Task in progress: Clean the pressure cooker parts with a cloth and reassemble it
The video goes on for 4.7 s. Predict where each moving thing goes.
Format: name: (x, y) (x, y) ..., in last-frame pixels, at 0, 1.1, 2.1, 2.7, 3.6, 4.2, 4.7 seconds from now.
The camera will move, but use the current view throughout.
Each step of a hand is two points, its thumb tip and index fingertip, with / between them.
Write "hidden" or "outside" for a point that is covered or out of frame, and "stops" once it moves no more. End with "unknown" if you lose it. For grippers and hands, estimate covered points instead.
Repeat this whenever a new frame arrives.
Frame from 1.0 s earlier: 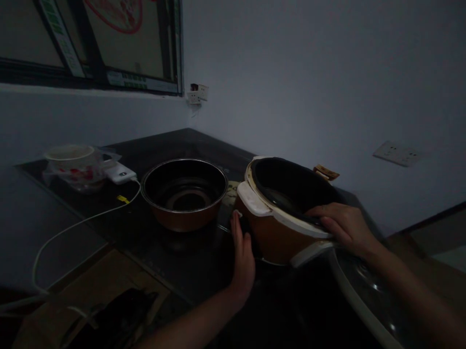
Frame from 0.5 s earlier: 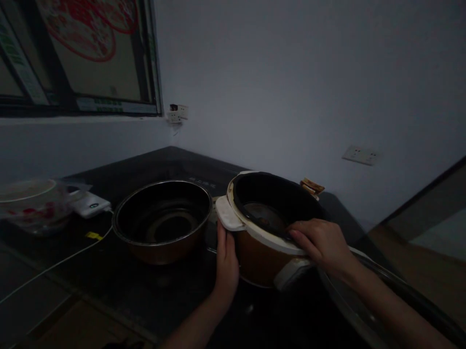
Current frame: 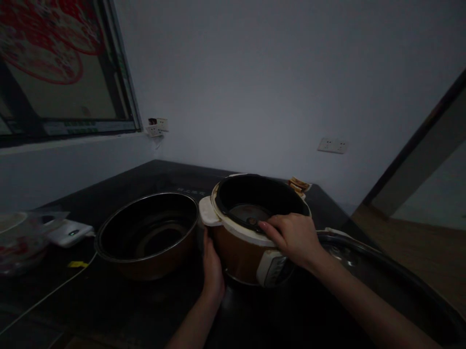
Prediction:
dark cloth with pale edges: hidden (275, 247) (303, 244) (279, 263) (274, 267) (283, 269) (291, 255)
left hand: (209, 237)/(209, 226) (303, 271)/(328, 257) (308, 227)/(302, 215) (291, 226)/(292, 216) (276, 230)/(279, 221) (262, 231)/(267, 229) (265, 231)/(264, 231)
right hand: (257, 222)/(267, 233) (322, 295)/(314, 269) (315, 244)/(304, 228) (295, 258)/(290, 243) (289, 259)/(292, 249) (289, 265)/(297, 254) (305, 242)/(308, 231)

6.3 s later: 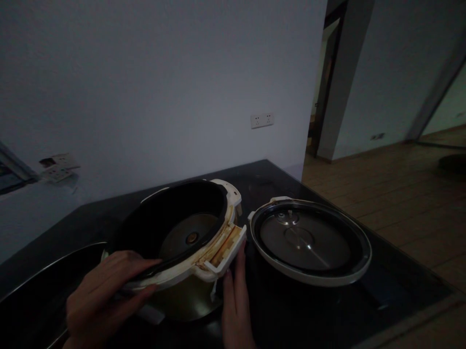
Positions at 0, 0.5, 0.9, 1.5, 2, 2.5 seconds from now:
gold and white pressure cooker base: (178, 247) (175, 250) (172, 252) (170, 254) stops
dark cloth with pale edges: (220, 285) (235, 275) (238, 251) (241, 225) (216, 298) (247, 218)
right hand: (228, 266)/(240, 242) (242, 250)/(244, 231) unknown

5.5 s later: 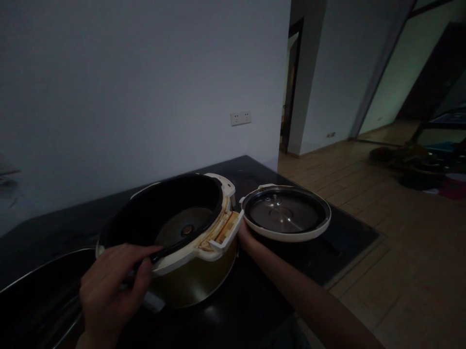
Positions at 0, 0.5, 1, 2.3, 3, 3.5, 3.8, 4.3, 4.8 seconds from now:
dark cloth with pale edges: hidden (225, 266) hidden (235, 270) (233, 291) (240, 275) (238, 275) (222, 275) hidden
left hand: (147, 258)/(158, 253) (147, 259)/(159, 253) (147, 258)/(161, 252) (146, 257)/(159, 251) (165, 266)/(160, 250) (168, 260)/(159, 250) (169, 261)/(159, 250) (172, 263)/(163, 251) (176, 263)/(167, 248)

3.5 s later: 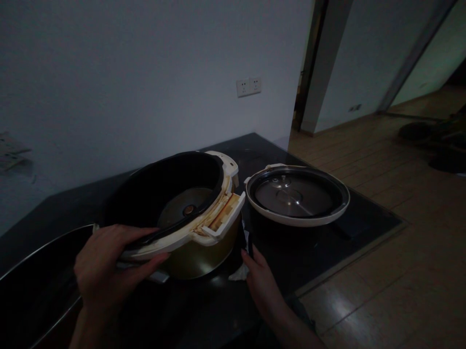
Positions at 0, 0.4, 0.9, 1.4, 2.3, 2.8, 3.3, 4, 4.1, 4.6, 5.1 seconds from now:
gold and white pressure cooker base: (173, 215) (175, 217) (177, 216) (178, 218) (184, 203) (188, 200) (194, 200) (182, 200) stops
dark cloth with pale edges: (242, 254) (241, 254) (222, 255) hidden hidden (220, 220) (220, 224) (220, 230) (222, 229) (226, 225) (219, 247)
left hand: (165, 241)/(154, 231) (165, 242)/(155, 231) (167, 245)/(158, 232) (171, 245)/(161, 229) (209, 196)/(197, 192) (222, 185)/(210, 179) (231, 175)/(220, 168) (185, 256)/(196, 250) (188, 265)/(199, 260) (210, 268)/(220, 264) (211, 276)/(221, 270)
right hand: (242, 248)/(240, 237) (240, 248)/(239, 240) (212, 268)/(232, 237) unknown

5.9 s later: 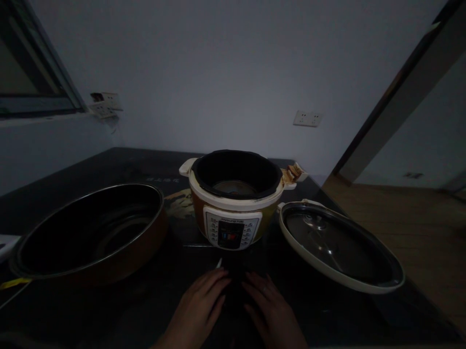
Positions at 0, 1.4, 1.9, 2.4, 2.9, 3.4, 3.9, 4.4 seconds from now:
dark cloth with pale edges: (239, 289) (231, 281) stops
copper inner pot with black lining: (92, 236) (92, 236) (96, 239) (16, 213) (102, 112) (232, 125) (242, 151) (239, 162)
left hand: (220, 296)/(234, 282) (37, 222)/(49, 220) (38, 231)/(55, 215) outside outside/(27, 48) (179, 90)/(189, 91) (200, 125)/(207, 126) (207, 145)/(204, 142)
right hand: (250, 304)/(239, 284) (155, 208)/(162, 193) (162, 208)/(160, 198) (130, 176)/(135, 164) (194, 96)/(195, 86) (283, 103)/(278, 103) (285, 133)/(281, 135) (271, 152)/(276, 153)

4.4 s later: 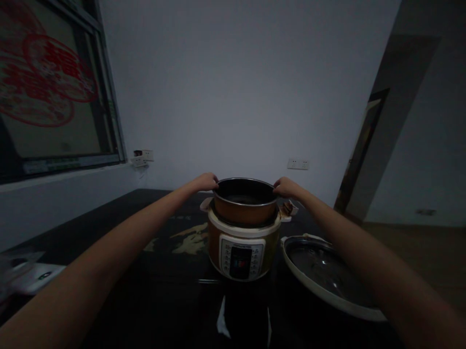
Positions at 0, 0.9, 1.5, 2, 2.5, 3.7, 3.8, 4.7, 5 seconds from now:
white-rimmed pressure cooker lid: (332, 277) (332, 277) (332, 277) (332, 277) (332, 277) (339, 274) (338, 273) (347, 260) (351, 234)
left hand: (221, 188)/(219, 185) (220, 199)/(217, 196) (212, 196)/(214, 199) (205, 198)/(209, 202) (204, 194)/(206, 194) (339, 303)/(358, 299) (338, 302)/(357, 299) (347, 270)/(358, 250) (360, 239)/(355, 213)
right hand: (269, 192)/(273, 193) (270, 205)/(274, 204) (289, 237)/(284, 230) unknown

